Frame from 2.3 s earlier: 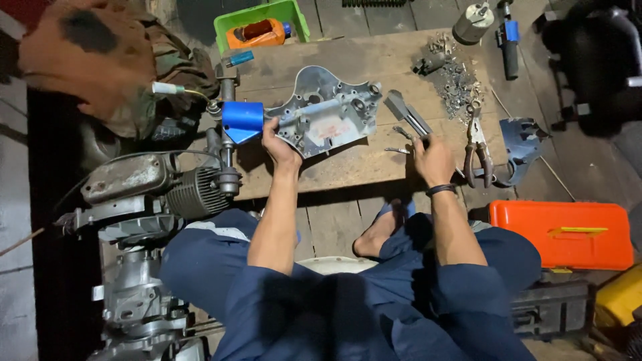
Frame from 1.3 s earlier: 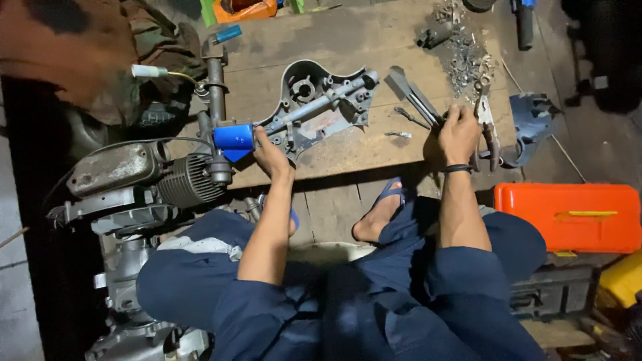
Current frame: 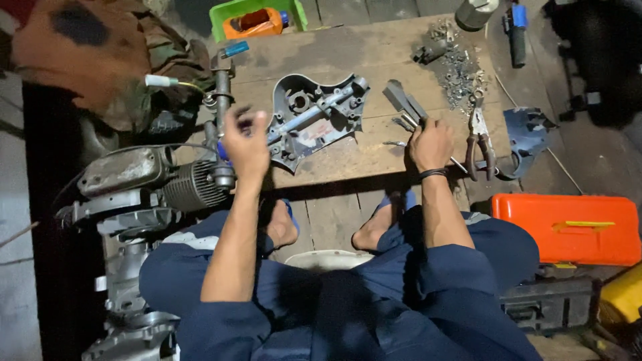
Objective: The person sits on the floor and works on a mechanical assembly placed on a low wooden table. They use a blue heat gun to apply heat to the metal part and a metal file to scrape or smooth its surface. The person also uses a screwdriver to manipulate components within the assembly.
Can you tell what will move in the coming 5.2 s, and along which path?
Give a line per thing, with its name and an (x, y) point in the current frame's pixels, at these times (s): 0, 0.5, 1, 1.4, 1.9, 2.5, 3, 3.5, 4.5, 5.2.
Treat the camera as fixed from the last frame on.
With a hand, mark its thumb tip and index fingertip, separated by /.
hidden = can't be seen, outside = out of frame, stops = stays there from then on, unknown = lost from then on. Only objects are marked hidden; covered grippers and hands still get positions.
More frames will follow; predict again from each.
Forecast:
small dark socket wrench: hidden hidden hidden (421, 131) (425, 111) (354, 96) (330, 94) (337, 90) (329, 91) (332, 88)
left hand: (265, 114)/(248, 106) (302, 163)/(267, 118) (267, 150)/(266, 118) (272, 138)/(277, 122) (285, 166)/(270, 141) (285, 132)/(284, 127) (280, 128)/(280, 126) (279, 127)/(281, 123) (280, 123)/(284, 118) (279, 119)/(282, 118)
right hand: (419, 127)/(427, 125) (415, 130)/(425, 129) (414, 131)/(424, 129) (416, 139)/(425, 133) (418, 111)/(420, 104) (353, 100)/(354, 96) (339, 99)/(344, 100) (345, 86)/(347, 89) (344, 90)/(338, 91) (344, 85)/(343, 85)

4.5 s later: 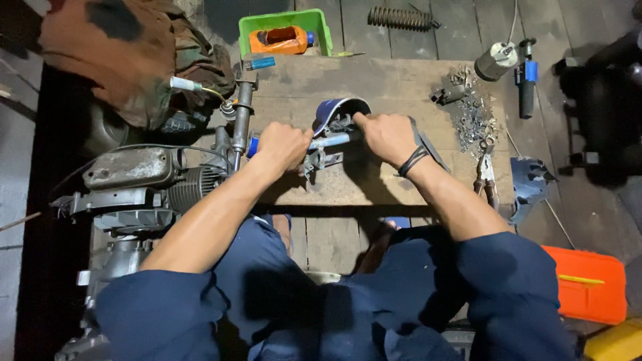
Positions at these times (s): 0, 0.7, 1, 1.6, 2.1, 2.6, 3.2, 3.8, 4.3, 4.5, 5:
left hand: (298, 145)/(301, 140) (297, 141)/(299, 139) (297, 145)/(298, 141) (298, 141)/(300, 137) (295, 143)/(299, 139) (295, 142)/(300, 137) (297, 141)/(299, 138) (295, 141)/(298, 136) (295, 146)/(300, 137) (308, 164)/(301, 146) (311, 166)/(304, 144)
right hand: (367, 124)/(360, 123) (367, 120)/(365, 118) (361, 122)/(360, 118) (353, 120)/(350, 123) (363, 116)/(358, 115) (364, 114)/(363, 116) (358, 121)/(353, 122) (369, 119)/(367, 118) stops

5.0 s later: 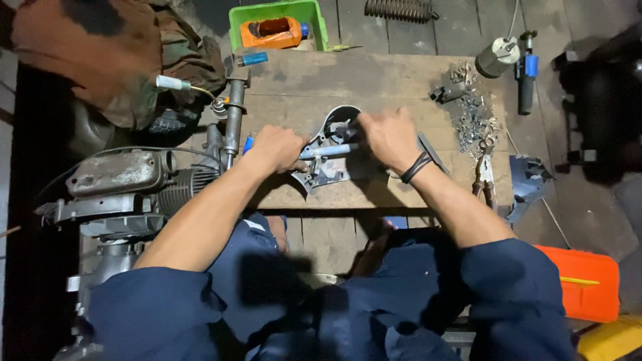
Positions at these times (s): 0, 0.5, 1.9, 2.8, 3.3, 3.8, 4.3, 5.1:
right hand: (370, 123)/(367, 125) (371, 123)/(367, 126) (359, 127)/(358, 127) (361, 148)/(357, 131) (359, 142)/(358, 129) (354, 137)/(354, 130) (354, 144)/(357, 128) (361, 146)/(359, 125)

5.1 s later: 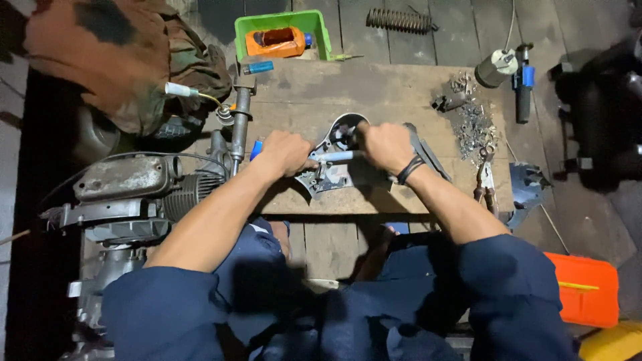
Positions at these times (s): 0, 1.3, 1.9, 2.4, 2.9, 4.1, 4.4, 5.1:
small dark socket wrench: (355, 133) (355, 132) (350, 133) (361, 136) (357, 132) (392, 134) (392, 133) (351, 131)
left hand: (318, 166)/(306, 152) (315, 165)/(302, 156) (316, 166)/(306, 153) (308, 164)/(299, 156) (317, 148)/(307, 147) (312, 153)/(301, 150) (318, 149)/(306, 149) (319, 150)/(306, 150)
right hand: (365, 153)/(363, 133) (367, 131)/(362, 125) (359, 154)/(358, 136) (365, 145)/(373, 133) (362, 136)/(364, 126) (393, 130)/(404, 129) (393, 132)/(409, 137) (360, 135)/(361, 132)

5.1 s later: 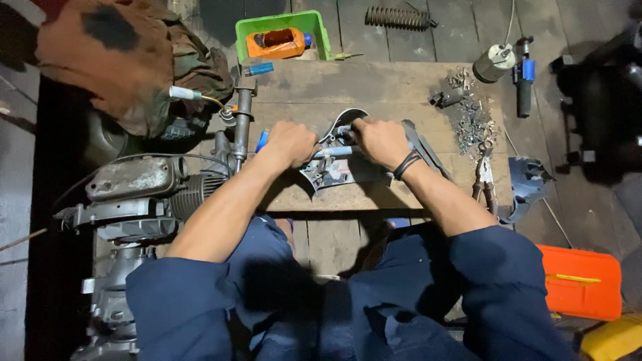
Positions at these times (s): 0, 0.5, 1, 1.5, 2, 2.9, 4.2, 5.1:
right hand: (357, 133)/(358, 131) (351, 129)/(347, 128) (356, 123)/(351, 117) (359, 124)/(359, 125) (361, 121)/(362, 121) (360, 122)/(361, 118) (364, 120)/(367, 125) (364, 133)/(370, 131)

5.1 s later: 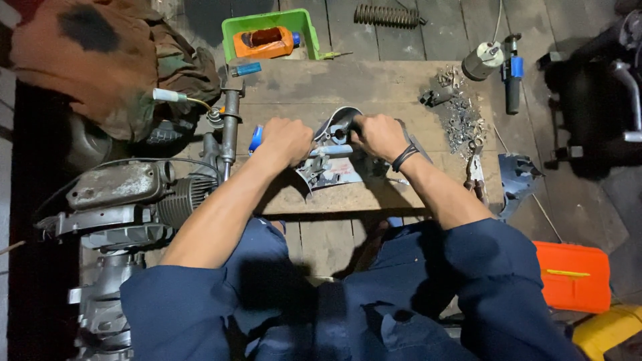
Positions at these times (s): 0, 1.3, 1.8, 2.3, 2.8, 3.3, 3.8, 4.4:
right hand: (355, 133)/(361, 130) (356, 130)/(366, 129) (356, 139)/(365, 135) (360, 144)/(368, 134) (355, 141)/(363, 141) (349, 126)/(353, 121) (350, 125)/(352, 124) (345, 134)/(348, 130)

